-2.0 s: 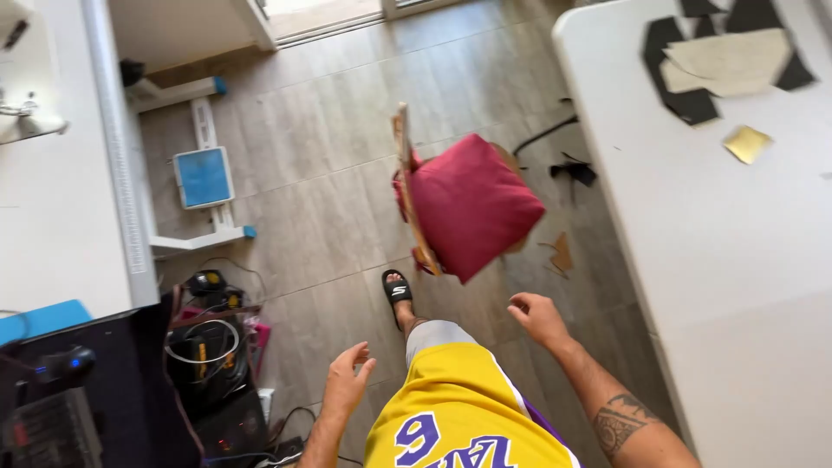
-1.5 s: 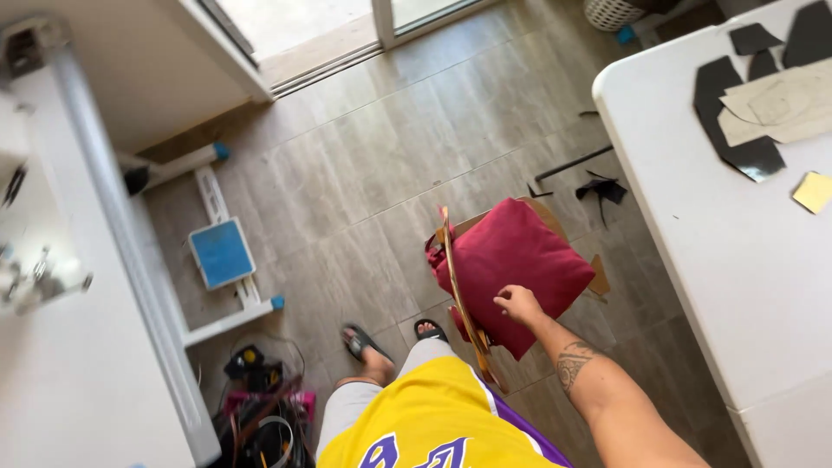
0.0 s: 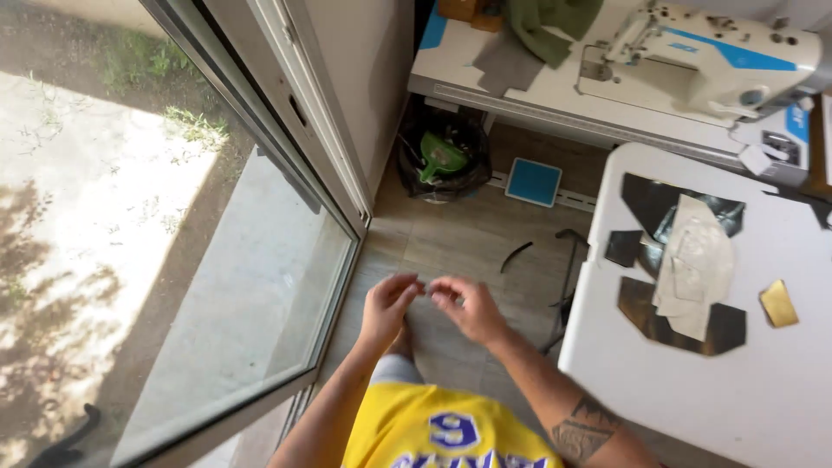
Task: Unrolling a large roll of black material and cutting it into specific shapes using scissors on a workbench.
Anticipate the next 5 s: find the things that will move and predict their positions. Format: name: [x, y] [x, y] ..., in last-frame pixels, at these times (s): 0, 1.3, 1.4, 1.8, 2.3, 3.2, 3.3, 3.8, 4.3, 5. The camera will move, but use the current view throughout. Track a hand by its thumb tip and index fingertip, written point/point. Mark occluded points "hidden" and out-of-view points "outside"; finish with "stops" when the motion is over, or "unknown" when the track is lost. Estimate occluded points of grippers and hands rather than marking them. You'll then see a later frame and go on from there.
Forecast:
large roll of black material with silver backing: hidden outside outside outside outside [736, 434] outside outside outside outside
left hand: [417, 289]/[419, 278] [367, 49]/[368, 52] [368, 52]/[368, 53] [374, 81]/[374, 79] [379, 153]/[380, 132] [529, 367]/[566, 331] [537, 408]/[578, 370] outside [576, 458]/[609, 423] [682, 413]/[679, 371]
right hand: [432, 294]/[428, 285] outside outside outside outside outside outside outside outside outside

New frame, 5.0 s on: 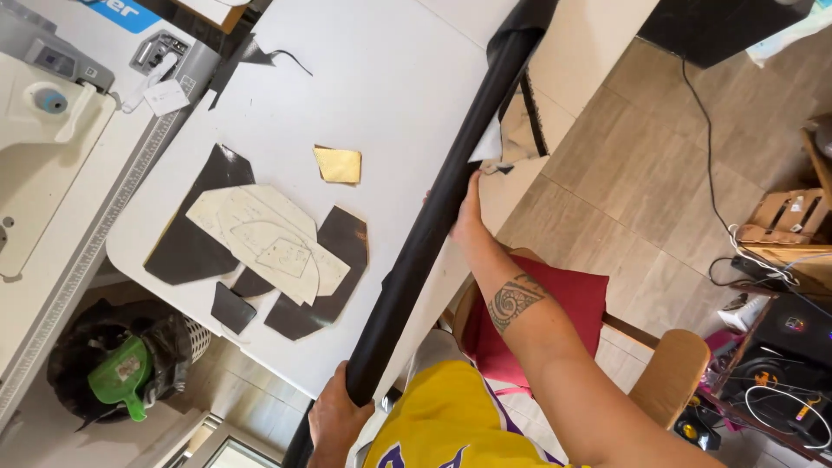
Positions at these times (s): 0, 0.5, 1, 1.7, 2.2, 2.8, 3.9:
large roll of black material with silver backing: [435, 221] [439, 196] [420, 195] [383, 253] stops
left hand: [377, 403]/[348, 366] [393, 371]/[363, 335] [379, 316]/[354, 286] [385, 442]/[371, 412] outside [678, 439]/[654, 403] [704, 228]/[683, 230]
right hand: [485, 167]/[438, 185] [443, 199]/[450, 209] [470, 248]/[473, 248] [527, 401]/[526, 387] outside outside outside

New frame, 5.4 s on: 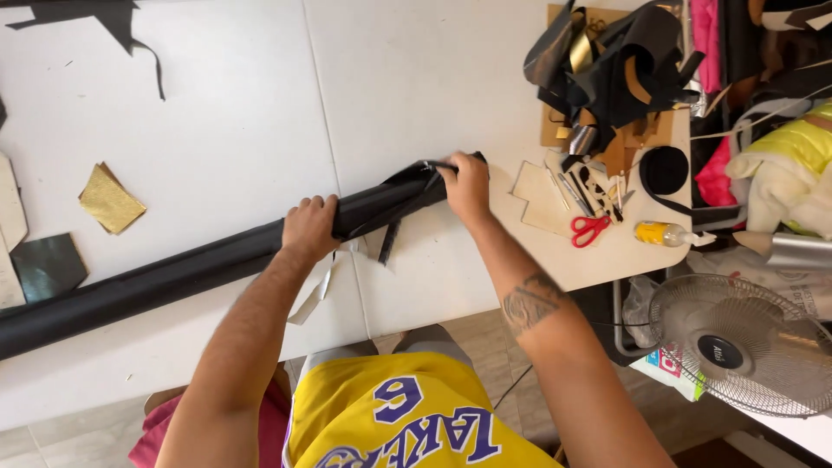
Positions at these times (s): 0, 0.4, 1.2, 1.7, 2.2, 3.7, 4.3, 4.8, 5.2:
large roll of black material with silver backing: [169, 279] [170, 278] [148, 284] [139, 291] [132, 293] [154, 281] [185, 311] [217, 311] [193, 291]
left hand: [336, 243]/[334, 200] [339, 265]/[345, 225] [224, 389]/[193, 379] outside outside [134, 317]/[113, 281] [106, 377]/[59, 344] [30, 401]/[18, 378] outside
right hand: [439, 165]/[442, 165] [474, 281]/[476, 279] [436, 313]/[458, 306] [312, 274]/[319, 258] [266, 277]/[239, 244] [251, 283]/[228, 248] [257, 307]/[231, 274] [293, 313]/[268, 278] [294, 296]/[269, 256]

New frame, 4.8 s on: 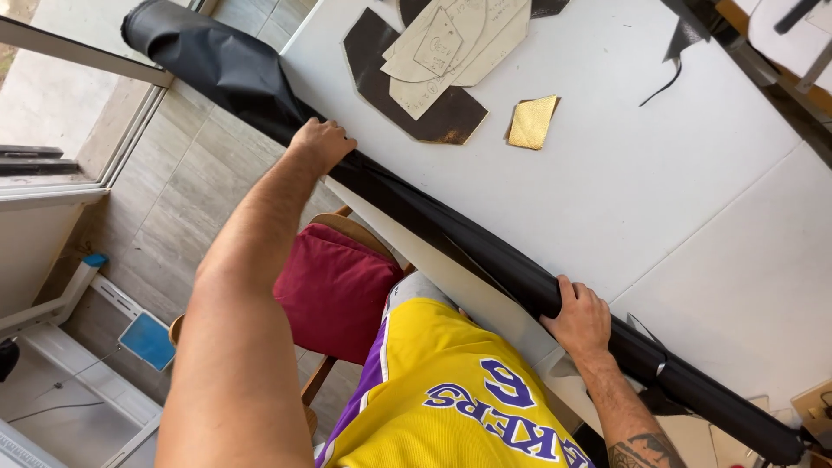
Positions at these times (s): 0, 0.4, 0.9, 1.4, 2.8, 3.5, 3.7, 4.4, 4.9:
large roll of black material with silver backing: [442, 226] [456, 206] [468, 192] [470, 200] [479, 203] [484, 192] [484, 194] [506, 251] [567, 236]
left hand: [331, 168]/[344, 148] [314, 164]/[314, 167] [280, 232]/[282, 231] [235, 120]/[250, 99] [296, 39]/[290, 38] [324, 213]/[306, 175] [378, 176]/[412, 139] [396, 210]/[425, 185] [468, 224]/[496, 172]
right hand: [546, 317]/[562, 280] [560, 308]/[583, 270] [564, 296]/[588, 263] [566, 296]/[588, 261] [537, 270]/[573, 237] [557, 263]/[584, 231] [562, 264]/[586, 236] [581, 319]/[597, 285] [619, 333]/[649, 320]

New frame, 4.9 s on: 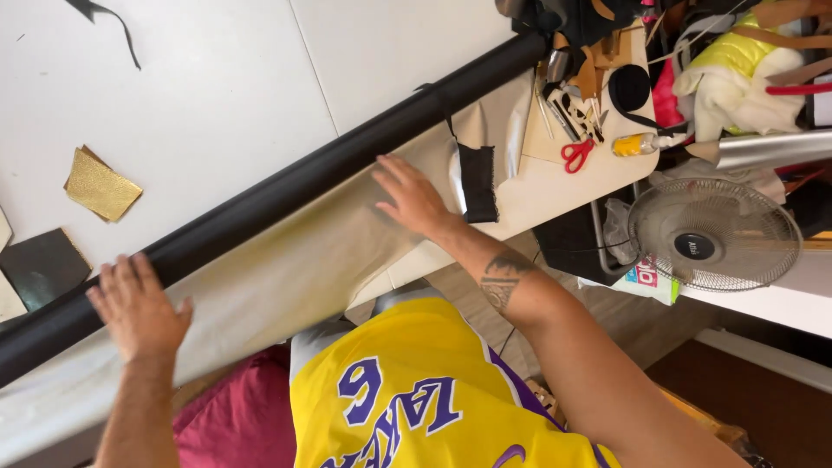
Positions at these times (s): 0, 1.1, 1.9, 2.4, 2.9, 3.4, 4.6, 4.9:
large roll of black material with silver backing: [247, 212] [307, 206] [294, 185] [291, 212] [240, 189] [214, 179] [246, 213] [243, 209]
left hand: [189, 301]/[133, 253] [341, 215]/[327, 165] [387, 160]/[365, 132] [369, 190]/[350, 155] [319, 127]/[284, 124] [318, 143]/[257, 126] [326, 179]/[280, 170] [324, 169]/[269, 162]
right hand: [378, 204]/[374, 174] [547, 286]/[551, 280] [491, 135]/[494, 102] [472, 165]/[464, 130] [481, 177]/[470, 149] [496, 198]/[487, 168] [520, 204]/[509, 176] [530, 209]/[519, 180]

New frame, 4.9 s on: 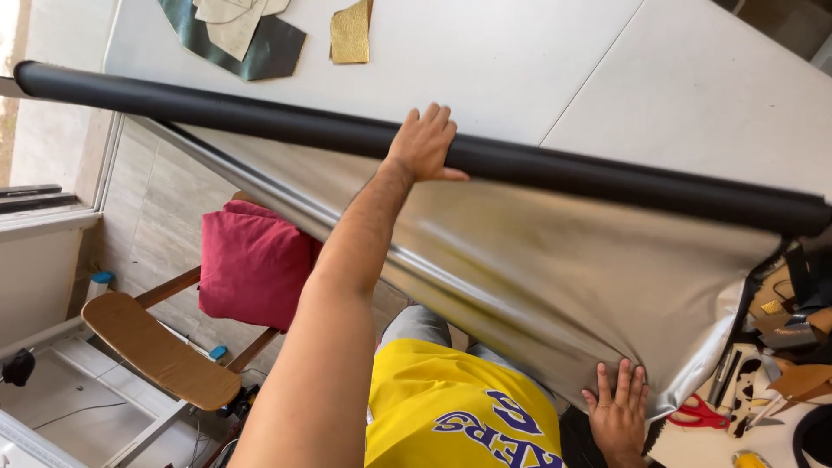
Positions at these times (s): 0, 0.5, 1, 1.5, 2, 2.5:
large roll of black material with silver backing: [390, 140] [398, 98] [421, 101] [478, 107] [466, 203] [488, 255]
left hand: [470, 178]/[442, 131] [491, 133]/[472, 79] [467, 153]/[472, 99] [392, 288]/[372, 258] [424, 319]/[406, 308] [463, 330]/[460, 327]
right hand: [581, 394]/[601, 365] [581, 397]/[600, 367] [582, 396]/[601, 365] [597, 410]/[613, 388] [684, 397]/[693, 404] [694, 433]/[699, 427]

